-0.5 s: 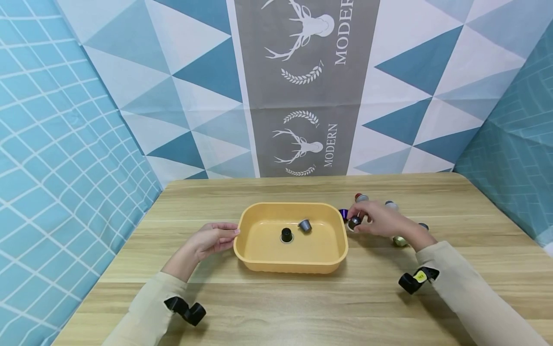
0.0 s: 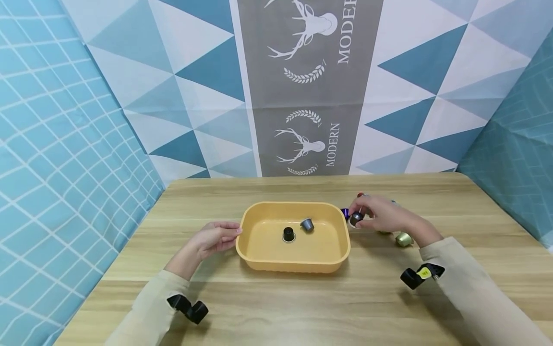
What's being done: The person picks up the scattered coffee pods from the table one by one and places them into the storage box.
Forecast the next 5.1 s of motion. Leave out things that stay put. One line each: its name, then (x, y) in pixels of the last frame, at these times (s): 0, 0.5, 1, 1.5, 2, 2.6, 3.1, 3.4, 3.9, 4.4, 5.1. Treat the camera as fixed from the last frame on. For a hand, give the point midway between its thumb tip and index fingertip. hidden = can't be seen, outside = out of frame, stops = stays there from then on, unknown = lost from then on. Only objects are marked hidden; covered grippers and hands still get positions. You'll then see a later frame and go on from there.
dark gray coffee pod: (356, 219) (355, 216) (350, 215) (343, 215) (336, 216) (322, 215) (314, 217) (311, 219) (305, 226) (302, 232) (304, 241)
right hand: (351, 222) (349, 221) (345, 220) (337, 219) (330, 220) (317, 219) (309, 220) (305, 223) (299, 229) (297, 236) (298, 237)

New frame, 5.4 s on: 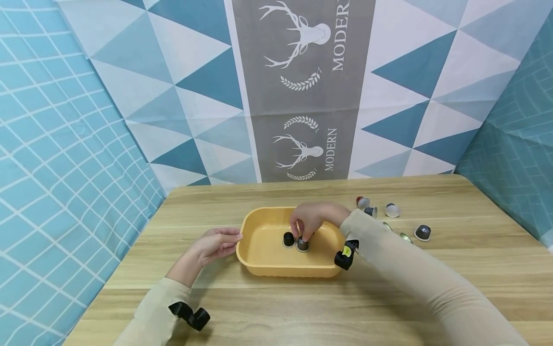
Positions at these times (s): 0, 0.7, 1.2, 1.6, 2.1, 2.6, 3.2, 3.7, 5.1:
right hand: (298, 240) (313, 226) (331, 213) (340, 212) (343, 217) (342, 221) (341, 222) (342, 223) (345, 218)

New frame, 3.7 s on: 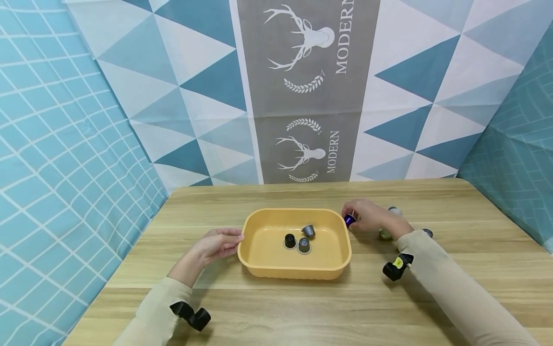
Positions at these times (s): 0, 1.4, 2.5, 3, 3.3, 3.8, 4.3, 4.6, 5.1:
purple coffee pod: (349, 220) (351, 214) (351, 218) (345, 218) (339, 219) (328, 221) (318, 223) (314, 229) (315, 235)
right hand: (344, 225) (347, 220) (346, 224) (341, 225) (335, 225) (324, 227) (314, 228) (312, 232) (310, 239)

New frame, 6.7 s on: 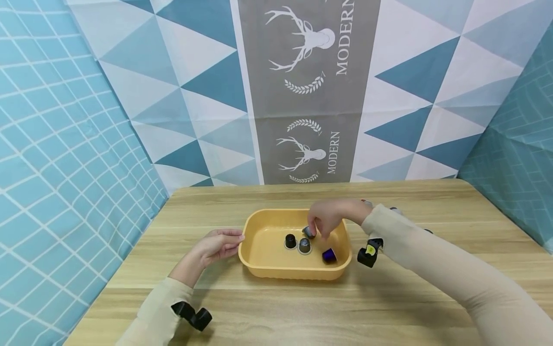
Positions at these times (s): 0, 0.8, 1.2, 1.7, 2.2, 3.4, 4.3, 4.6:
right hand: (317, 238) (325, 233) (341, 230) (360, 231) (376, 239) (399, 251) (394, 247) (392, 245)

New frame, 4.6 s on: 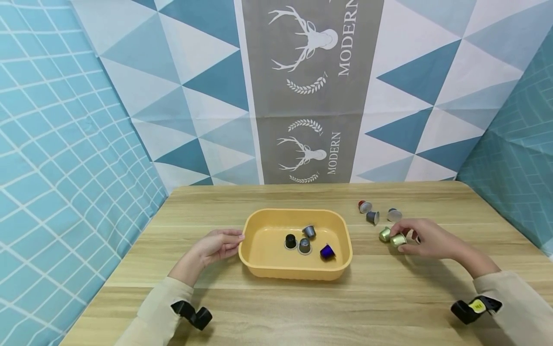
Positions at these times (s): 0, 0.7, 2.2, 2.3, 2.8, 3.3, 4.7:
gold-green coffee pod: (398, 240) (394, 240) (372, 224) (370, 223) (358, 219) (348, 220) (314, 224)
right hand: (393, 246) (389, 246) (366, 231) (365, 230) (354, 226) (343, 225) (310, 228)

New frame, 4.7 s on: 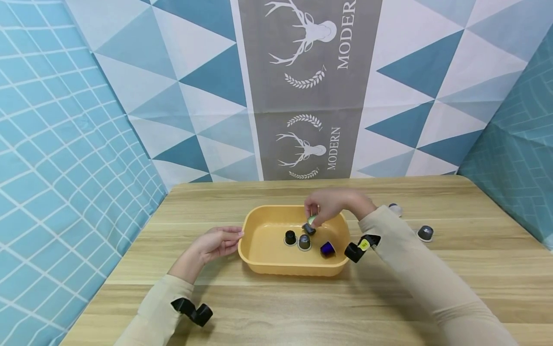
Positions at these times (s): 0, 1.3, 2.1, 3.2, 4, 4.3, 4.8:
gold-green coffee pod: (313, 221) (300, 229) (305, 234) stops
right hand: (309, 225) (294, 233) (297, 231) (336, 214) (363, 214) (371, 217) (380, 221)

